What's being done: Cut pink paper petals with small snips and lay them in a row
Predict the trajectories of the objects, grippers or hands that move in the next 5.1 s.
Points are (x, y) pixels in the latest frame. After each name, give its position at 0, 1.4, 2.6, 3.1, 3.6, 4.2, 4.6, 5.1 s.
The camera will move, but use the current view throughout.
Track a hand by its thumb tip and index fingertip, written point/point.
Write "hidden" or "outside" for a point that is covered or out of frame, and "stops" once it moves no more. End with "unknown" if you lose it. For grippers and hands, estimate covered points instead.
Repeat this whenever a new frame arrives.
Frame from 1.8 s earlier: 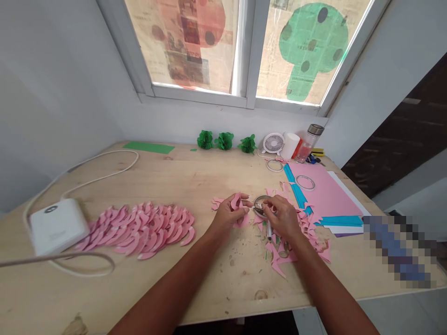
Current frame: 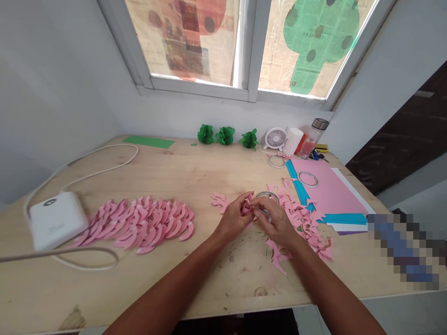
pink paper crescent petal: (247, 204) (251, 218) (253, 221) (251, 220) (249, 219) (253, 214) stops
left hand: (258, 212)/(256, 194) (253, 205)/(246, 189) (255, 206)/(249, 191) (252, 206)/(247, 192) (250, 204)/(245, 190) (252, 205)/(250, 190) (254, 208)/(250, 190) (254, 208)/(249, 189)
right hand: (257, 213)/(250, 209) (258, 207)/(256, 210) (258, 207)/(257, 211) (258, 206)/(254, 210) (259, 205)/(255, 206) (258, 206)/(260, 210) stops

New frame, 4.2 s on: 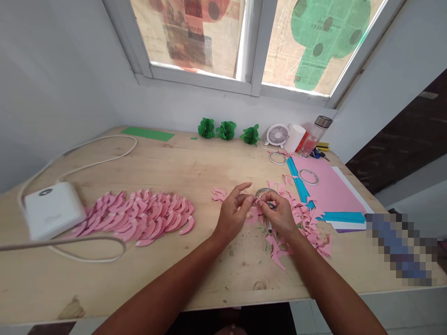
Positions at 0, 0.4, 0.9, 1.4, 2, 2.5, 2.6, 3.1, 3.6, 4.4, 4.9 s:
pink paper crescent petal: (254, 209) (255, 208) (256, 209) (260, 210) (262, 211) (261, 212) (260, 212) (251, 199) (252, 197) (253, 189) (249, 193)
left hand: (254, 200)/(251, 186) (255, 204)/(252, 186) (255, 204)/(251, 185) (260, 209)/(257, 193) (262, 212)/(263, 197) (262, 210)/(262, 199) (262, 209)/(262, 198) (250, 197)/(244, 181) (251, 197)/(243, 182) (256, 201)/(257, 198) (255, 200)/(253, 201)
right hand: (259, 202)/(261, 206) (260, 204)/(260, 207) (260, 202)/(261, 208) (266, 198)/(266, 203) (268, 198)/(263, 194) (265, 199)/(263, 200) (264, 199)/(263, 201) (262, 201)/(261, 198) (259, 203)/(260, 191) (262, 201)/(264, 189) (260, 202)/(260, 194)

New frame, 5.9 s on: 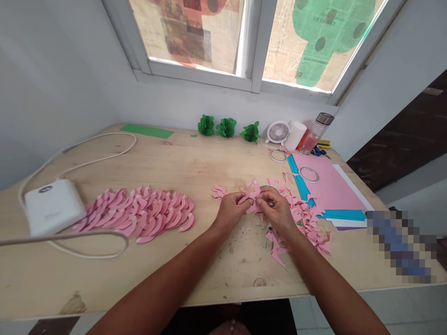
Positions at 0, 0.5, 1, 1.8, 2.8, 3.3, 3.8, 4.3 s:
pink paper crescent petal: (254, 193) (254, 192) (254, 192) (258, 196) (260, 202) (252, 194) (143, 220) hidden
left hand: (255, 202)/(256, 203) (256, 201)/(256, 204) (252, 202)/(253, 203) (257, 201)/(259, 201) (263, 207)/(258, 208) (251, 198)/(249, 202) (155, 218)/(154, 222) (141, 220)/(135, 211)
right hand: (258, 200)/(256, 201) (258, 200)/(256, 202) (258, 199)/(255, 201) (261, 200)/(262, 203) (264, 197)/(261, 201) (272, 193)/(267, 197) stops

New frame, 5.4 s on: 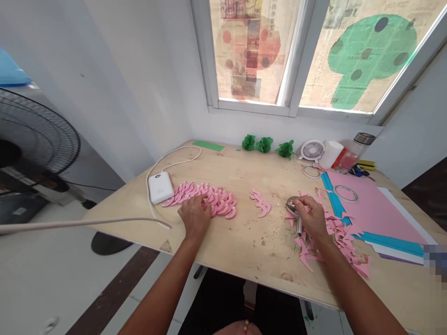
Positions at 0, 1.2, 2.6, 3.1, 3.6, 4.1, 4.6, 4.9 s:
bunch of pink paper cutouts: (258, 198) (258, 198) (263, 202) (273, 200) (284, 198) (287, 198) (282, 202) (280, 202)
left hand: (207, 204)/(206, 196) (228, 211)/(224, 196) (255, 198)/(256, 197) (267, 196)/(270, 198) (285, 195)/(289, 190) (286, 205)/(294, 201) (281, 203)/(290, 200) (282, 205)/(289, 193)
right hand: (296, 202)/(292, 205) (296, 202)/(291, 205) (294, 202)/(291, 207) (288, 204)/(284, 198) (287, 203)/(292, 214) (289, 199)/(292, 211) (284, 204)/(283, 214) (282, 206)/(277, 214)

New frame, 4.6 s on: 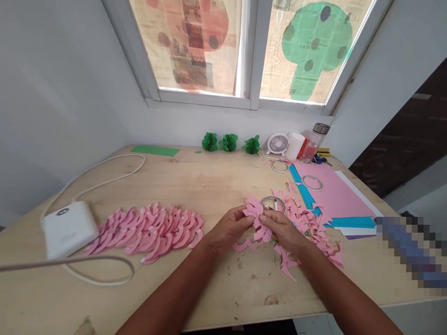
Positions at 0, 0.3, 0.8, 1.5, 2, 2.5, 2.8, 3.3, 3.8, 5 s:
bunch of pink paper cutouts: (256, 217) (254, 218) (245, 214) (236, 213) (234, 206) stops
pink paper crescent petal: (254, 244) (254, 244) (254, 244) (252, 244) (252, 244) (258, 222) (260, 221) (257, 221) (254, 222) (253, 221)
left hand: (256, 219)/(265, 210) (257, 222)/(264, 202) (251, 209)/(252, 197) (242, 208)/(239, 197) (234, 208)/(233, 190) (254, 219)/(259, 221) (257, 222)/(258, 225) (256, 220)/(254, 220) (254, 217)/(252, 214) (253, 217)/(252, 214)
right hand: (259, 218)/(260, 229) (258, 220)/(253, 231) (253, 224)/(252, 236) (256, 244)/(253, 241) (257, 245)/(257, 246) (263, 219)/(261, 218) (265, 215)/(262, 209) (274, 203)/(271, 202) (275, 208)/(269, 203) (270, 208)/(267, 210)

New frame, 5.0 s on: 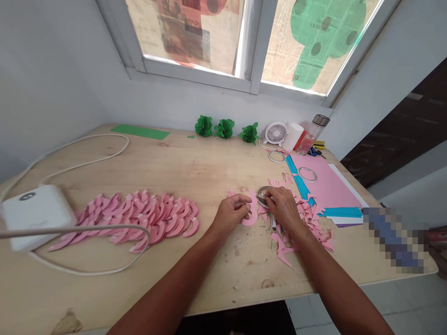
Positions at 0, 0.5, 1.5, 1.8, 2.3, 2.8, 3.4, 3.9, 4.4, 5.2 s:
pink paper crescent petal: (252, 210) (254, 209) (265, 211) (265, 208) (253, 205) (257, 210) (259, 214) (261, 216) (264, 218) (263, 222)
left hand: (253, 206)/(251, 203) (254, 206)/(254, 204) (258, 213)/(264, 215) (258, 213)/(263, 215) (256, 203)/(251, 200) (258, 211)/(257, 205) (253, 205)/(253, 203) (253, 207)/(257, 206) (252, 209)/(256, 209) (254, 205)/(251, 208)
right hand: (268, 198)/(265, 200) (269, 198)/(266, 201) (267, 198)/(266, 200) (269, 195)/(269, 198) (266, 197)/(265, 197) (266, 200)/(263, 199) (262, 202)/(259, 203) (260, 202)/(258, 205) (262, 202)/(260, 204) (259, 207)/(255, 209)

